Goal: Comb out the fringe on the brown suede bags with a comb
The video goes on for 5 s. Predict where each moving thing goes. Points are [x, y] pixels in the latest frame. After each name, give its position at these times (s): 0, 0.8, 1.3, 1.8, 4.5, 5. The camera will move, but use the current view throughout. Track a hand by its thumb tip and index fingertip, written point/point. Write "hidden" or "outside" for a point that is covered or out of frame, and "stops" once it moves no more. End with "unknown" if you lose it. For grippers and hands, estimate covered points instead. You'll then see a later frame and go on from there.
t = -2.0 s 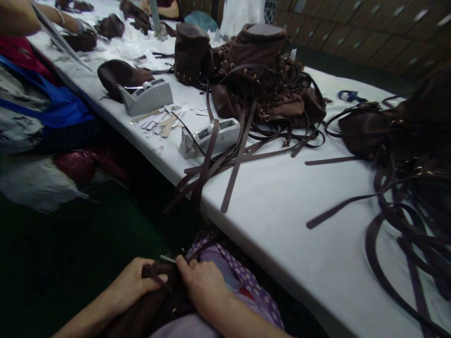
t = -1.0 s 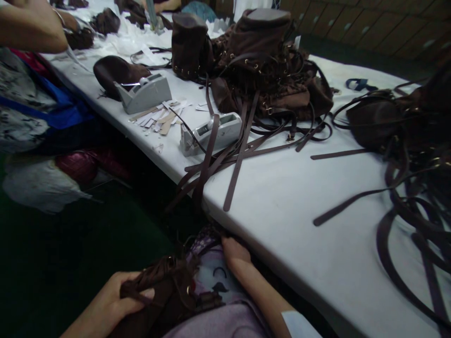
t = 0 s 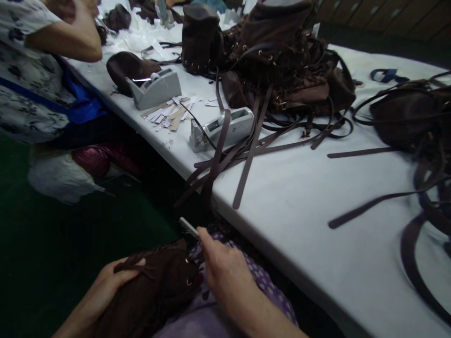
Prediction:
brown suede fringed bag: [155, 289] [155, 295] [163, 291] [176, 287] hidden [161, 296]
small white comb: [190, 228] [167, 248] [222, 220] [207, 243] [168, 242] [200, 221]
left hand: [148, 261]/[152, 258] [154, 273]/[157, 267] [147, 283]/[155, 271] [169, 286]/[184, 255] unknown
right hand: [212, 257]/[198, 231] [201, 263]/[187, 242] [220, 234]/[217, 226] [195, 263]/[194, 264] [189, 257]/[177, 239] [210, 237]/[204, 223]

